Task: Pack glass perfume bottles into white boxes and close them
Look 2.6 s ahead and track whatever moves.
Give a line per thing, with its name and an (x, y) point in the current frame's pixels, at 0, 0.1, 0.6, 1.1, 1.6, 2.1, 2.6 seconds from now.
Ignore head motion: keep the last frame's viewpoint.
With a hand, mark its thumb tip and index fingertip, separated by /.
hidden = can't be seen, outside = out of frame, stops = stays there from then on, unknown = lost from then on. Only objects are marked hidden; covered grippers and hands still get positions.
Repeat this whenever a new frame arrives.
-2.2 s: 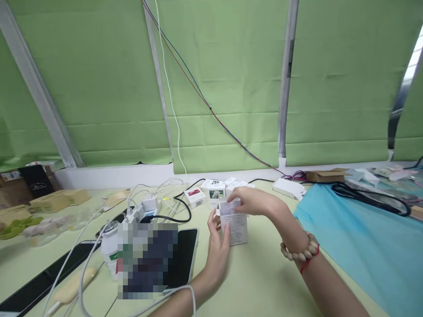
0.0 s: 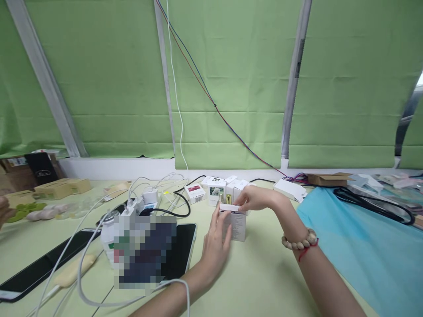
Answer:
white perfume box: (235, 223) (235, 223) (236, 224) (237, 224) (247, 218) (260, 202) (255, 201)
left hand: (228, 225)/(230, 212) (227, 225)/(230, 214) (228, 224)/(232, 216) (234, 227)/(225, 206) (244, 244)/(245, 230) (241, 245)/(245, 245) (244, 249)/(247, 249)
right hand: (243, 210)/(233, 210) (242, 211)/(233, 211) (244, 223)/(230, 211) (236, 226)/(236, 213) (242, 235)/(250, 216) (251, 212)/(271, 203) (258, 216)/(265, 203)

